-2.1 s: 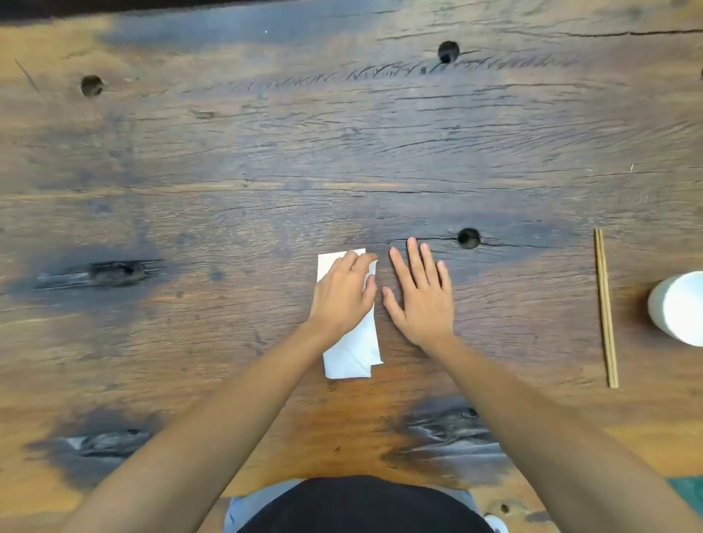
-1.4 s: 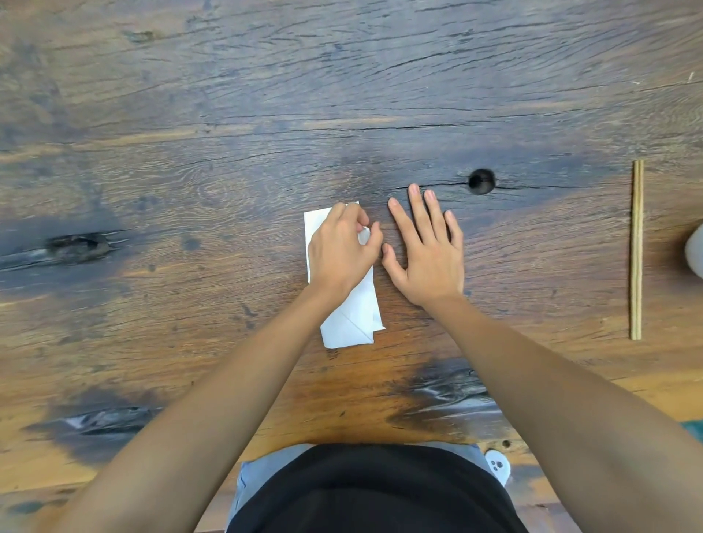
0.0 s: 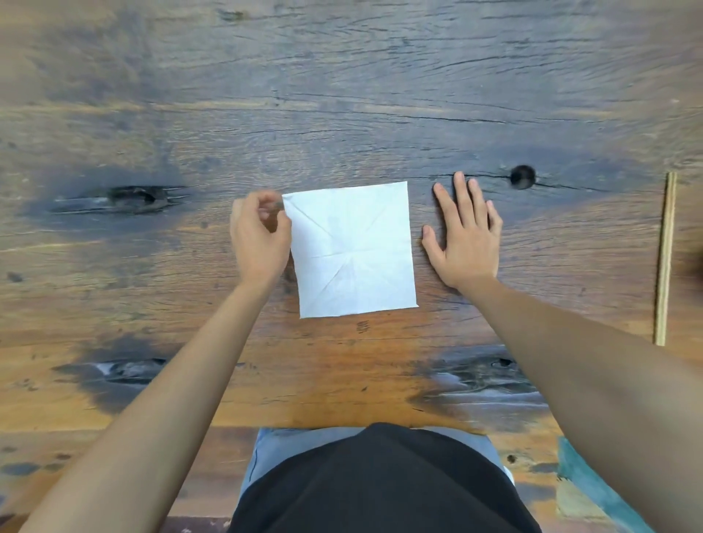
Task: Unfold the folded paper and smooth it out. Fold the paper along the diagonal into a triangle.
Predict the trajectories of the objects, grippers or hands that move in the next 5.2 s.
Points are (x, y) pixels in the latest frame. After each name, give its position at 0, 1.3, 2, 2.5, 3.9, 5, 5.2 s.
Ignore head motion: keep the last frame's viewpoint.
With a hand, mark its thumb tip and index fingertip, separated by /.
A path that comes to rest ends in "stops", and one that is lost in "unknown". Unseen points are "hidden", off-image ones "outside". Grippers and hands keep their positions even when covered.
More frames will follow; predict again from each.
white paper sheet: (351, 251) (355, 251) (355, 251) (352, 250) (368, 264) (381, 271) (381, 271)
left hand: (279, 214)/(276, 198) (319, 224)/(296, 191) (294, 248)/(273, 215) (303, 225)/(276, 214) (333, 240)/(337, 236) (404, 312)/(407, 306) (404, 313)/(407, 307)
right hand: (431, 226)/(445, 183) (365, 228)/(375, 188) (407, 243)/(430, 204) (418, 300)/(447, 261) (423, 299)/(443, 260) (432, 301)/(446, 262) (442, 301)/(447, 261)

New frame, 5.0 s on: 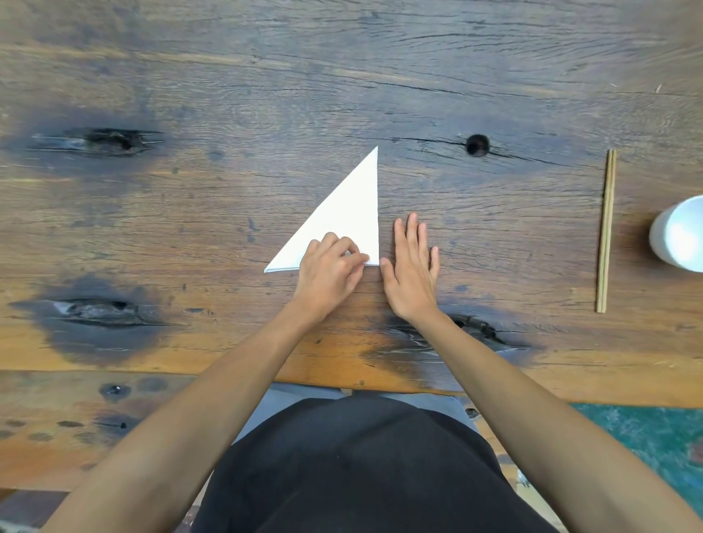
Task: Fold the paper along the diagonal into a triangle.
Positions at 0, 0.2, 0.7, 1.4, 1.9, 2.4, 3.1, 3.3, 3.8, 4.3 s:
left hand: (360, 264)/(364, 258) (360, 265)/(363, 259) (361, 264)/(363, 259) (319, 273)/(320, 250) (357, 255)/(295, 248) (366, 256)/(288, 253) (311, 268)/(267, 264) (310, 258)/(268, 247) (301, 260)/(266, 248) (335, 245)/(301, 228)
right hand: (389, 258)/(404, 220) (398, 258)/(405, 219) (378, 254)/(402, 220) (379, 256)/(403, 220) (379, 254)/(405, 218) (378, 254)/(404, 220) (382, 173)/(370, 141) (359, 183)/(353, 145) (353, 206)/(346, 167) (344, 232)/(326, 200)

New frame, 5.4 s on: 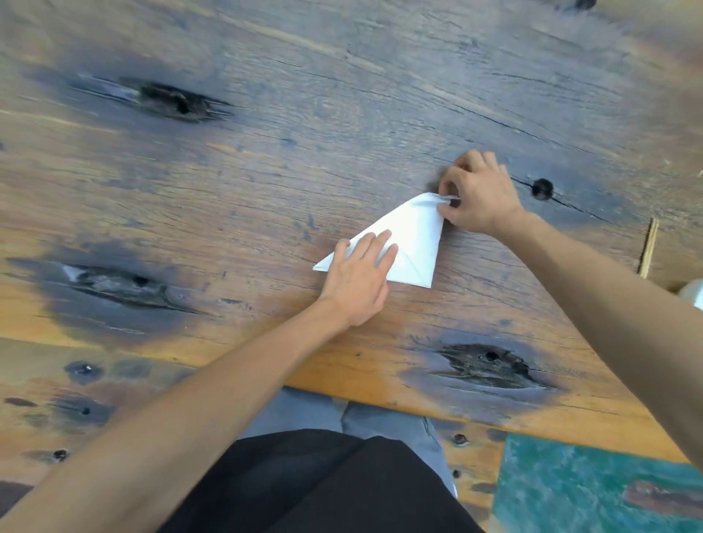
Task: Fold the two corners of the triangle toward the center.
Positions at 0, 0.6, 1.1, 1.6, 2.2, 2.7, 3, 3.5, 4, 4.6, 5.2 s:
white paper sheet: (394, 244) (396, 249) (379, 256) (375, 255) (371, 256) (372, 256) (373, 256) (372, 257) (369, 260) (377, 260) (377, 260)
left hand: (383, 278)/(390, 241) (378, 277)/(391, 241) (330, 285)/(335, 246) (318, 272)/(325, 247) (315, 268)/(322, 251) (312, 275)/(322, 255) (313, 275)/(321, 257) (322, 274)/(325, 255) (330, 267)/(333, 249) (372, 250)/(378, 216) (376, 254)/(385, 219)
right hand: (448, 208)/(449, 195) (432, 227)/(431, 219) (371, 258)/(369, 246) (343, 267)/(341, 256) (330, 270)/(328, 263) (330, 274)/(330, 268) (346, 271)/(346, 264) (370, 251)/(386, 225) (376, 245)/(387, 224) (378, 257)/(396, 227) (407, 294)/(428, 266)

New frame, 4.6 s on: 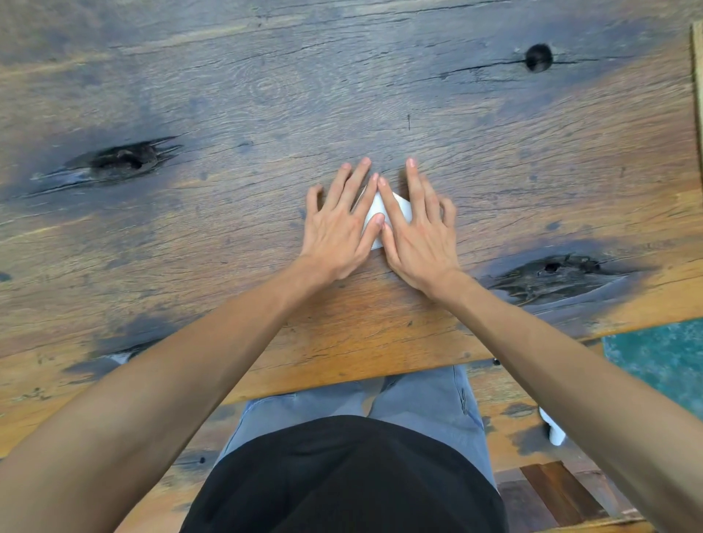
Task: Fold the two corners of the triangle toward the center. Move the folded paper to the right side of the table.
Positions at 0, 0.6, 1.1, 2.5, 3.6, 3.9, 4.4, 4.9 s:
white paper sheet: (389, 223) (389, 223) (389, 223) (389, 223) (380, 224) (380, 226) (375, 211) (368, 209)
left hand: (376, 216)/(368, 178) (382, 218)/(376, 177) (378, 235)/(374, 193) (382, 227)/(361, 181) (376, 239)/(356, 192) (374, 243)/(354, 191) (368, 220)/(367, 205) (339, 205)/(344, 203)
right hand: (386, 219)/(391, 180) (433, 244)/(442, 204) (395, 237)/(396, 194) (391, 210)/(384, 168) (388, 201)/(384, 163) (379, 202)/(380, 169) (382, 194)/(375, 173) (408, 214)/(404, 210)

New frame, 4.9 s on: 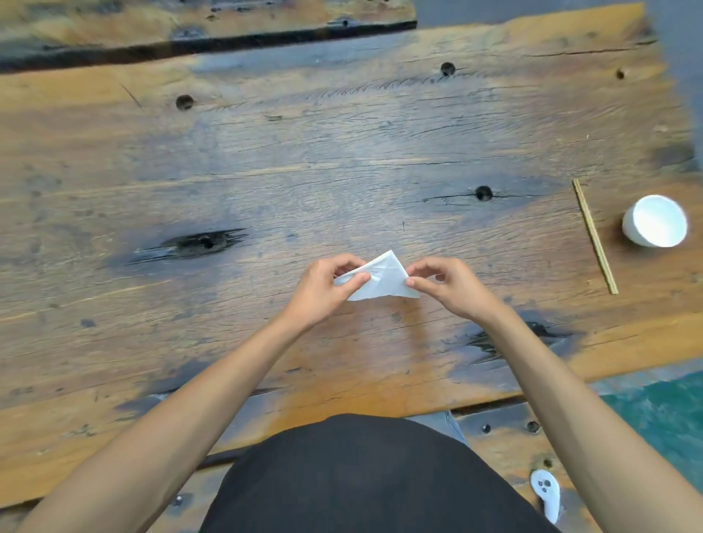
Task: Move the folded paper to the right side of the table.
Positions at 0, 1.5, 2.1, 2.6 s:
white paper sheet: (381, 279) (562, 264) (566, 257) (561, 250)
left hand: (366, 274)/(368, 274) (547, 232)/(540, 235) (546, 227)/(541, 226) (556, 252)/(555, 228)
right hand: (407, 283)/(405, 281) (574, 288)/(574, 293) (575, 276)/(578, 286) (564, 259)/(577, 241)

